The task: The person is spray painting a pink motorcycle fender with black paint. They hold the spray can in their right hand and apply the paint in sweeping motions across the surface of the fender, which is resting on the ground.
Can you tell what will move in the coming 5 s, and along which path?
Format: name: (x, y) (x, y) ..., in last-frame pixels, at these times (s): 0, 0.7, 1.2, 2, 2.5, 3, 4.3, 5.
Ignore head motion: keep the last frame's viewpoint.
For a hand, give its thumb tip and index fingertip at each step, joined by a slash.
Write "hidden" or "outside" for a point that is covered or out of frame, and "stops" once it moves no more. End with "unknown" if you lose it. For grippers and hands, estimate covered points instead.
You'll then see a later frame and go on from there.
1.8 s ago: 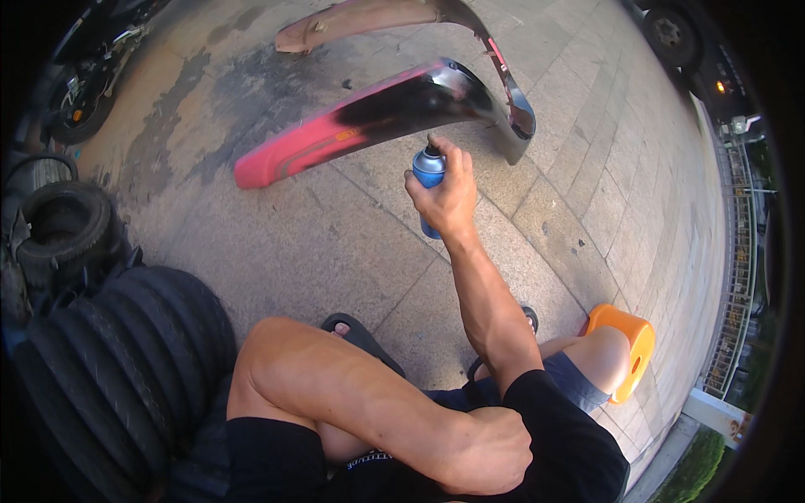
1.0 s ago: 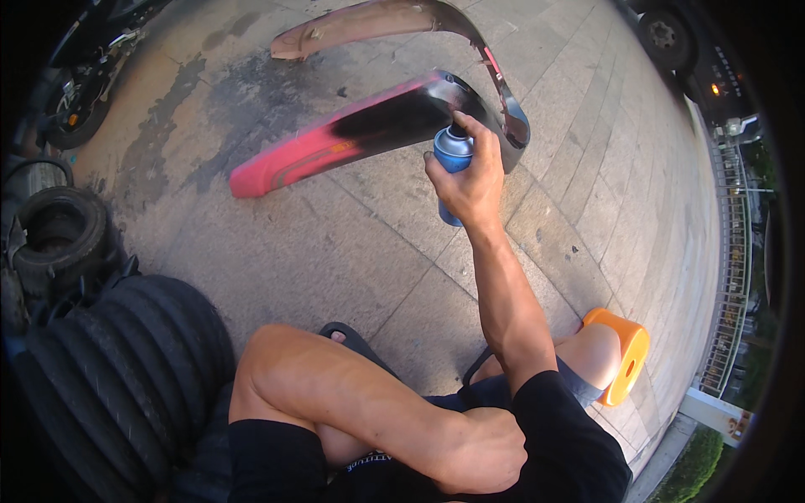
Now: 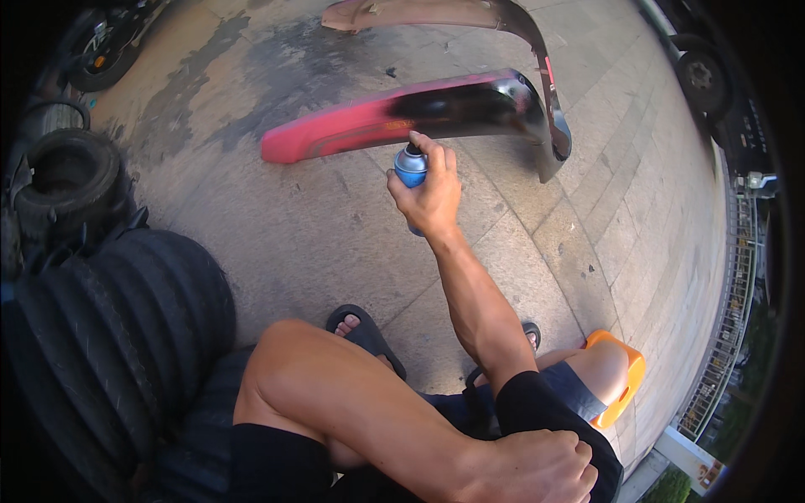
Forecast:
blue spray paint can: (413, 182) (416, 171) (446, 165) (499, 159) (498, 158) (508, 163) (407, 168) (409, 180)
left hand: outside/(552, 487) outside outside outside outside outside outside outside
right hand: (397, 174)/(416, 133) (401, 156)/(420, 114) (428, 148)/(451, 106) (481, 135)/(513, 98) (483, 136)/(507, 95) (489, 138)/(519, 99) (382, 160)/(393, 118) (389, 171)/(406, 131)

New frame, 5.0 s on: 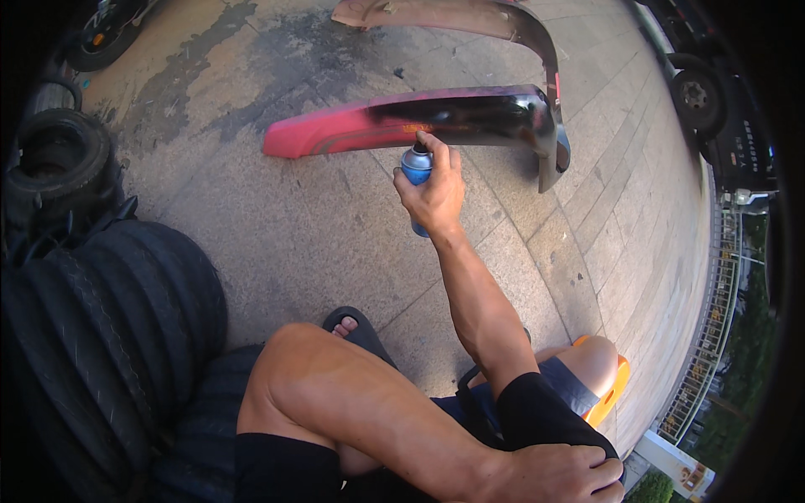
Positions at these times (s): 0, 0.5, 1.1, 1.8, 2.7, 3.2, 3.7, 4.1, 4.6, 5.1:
blue spray paint can: (419, 184) (419, 187) (412, 192) (400, 180) (402, 179) (393, 188) (386, 190) (414, 189) (458, 190) (471, 191)
right hand: (399, 174)/(420, 135) (400, 175)/(423, 137) (396, 184)/(415, 142) (381, 169)/(400, 127) (381, 167)/(405, 127) (372, 178)/(389, 138) (369, 182)/(385, 141) (397, 178)/(420, 139) (441, 173)/(475, 142) (456, 173)/(495, 146)

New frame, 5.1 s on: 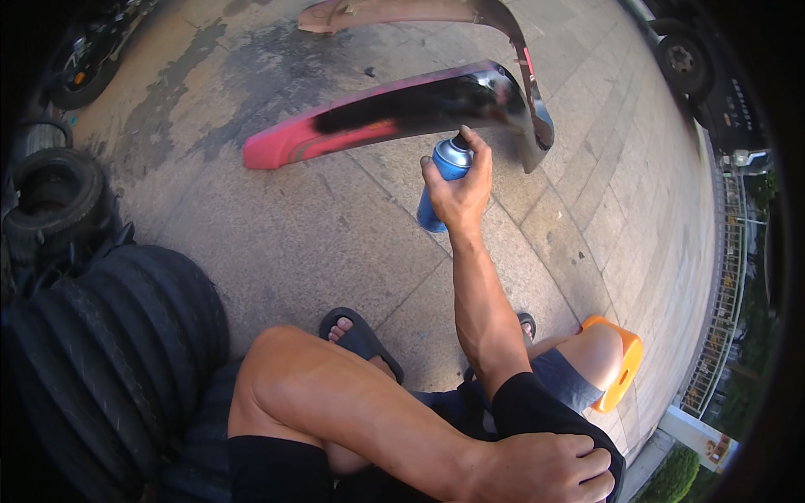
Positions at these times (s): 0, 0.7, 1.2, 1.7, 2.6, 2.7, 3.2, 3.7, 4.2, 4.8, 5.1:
blue spray paint can: (445, 179) (392, 195) (404, 192) (402, 192) (424, 183) (416, 185) (410, 191) (382, 195) (379, 194) (389, 190) (383, 196)
right hand: (428, 162)/(464, 130) (376, 186)/(402, 152) (384, 182)/(413, 150) (389, 182)/(416, 149) (404, 171)/(439, 142) (401, 172)/(434, 142) (393, 180)/(423, 149) (370, 184)/(397, 152) (362, 184)/(386, 151) (373, 180)/(401, 147) (369, 186)/(395, 153)

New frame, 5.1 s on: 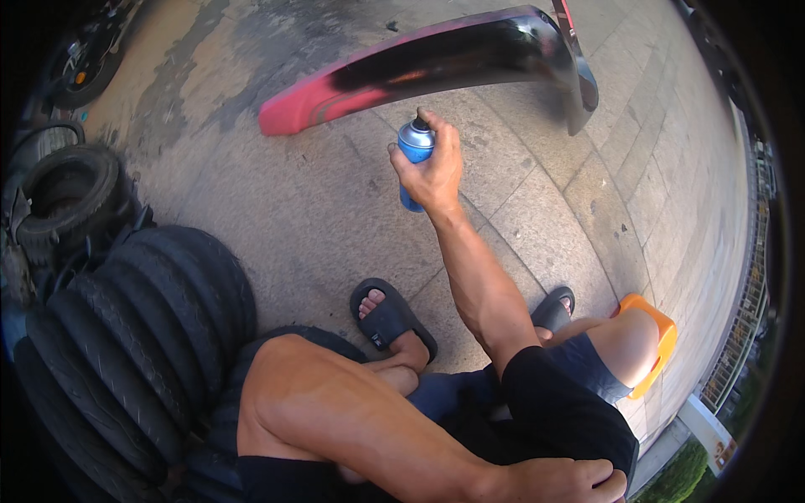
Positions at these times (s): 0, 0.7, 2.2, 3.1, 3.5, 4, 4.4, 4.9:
blue spray paint can: (415, 158) (436, 158) (395, 162) (401, 159) (388, 164) (384, 167) (392, 162) (393, 162)
right hand: (399, 148)/(427, 111) (413, 146)/(445, 115) (382, 151)/(408, 118) (381, 149)/(412, 117) (368, 154)/(393, 122) (365, 158)/(389, 123) (373, 152)/(402, 118) (374, 151)/(403, 118)

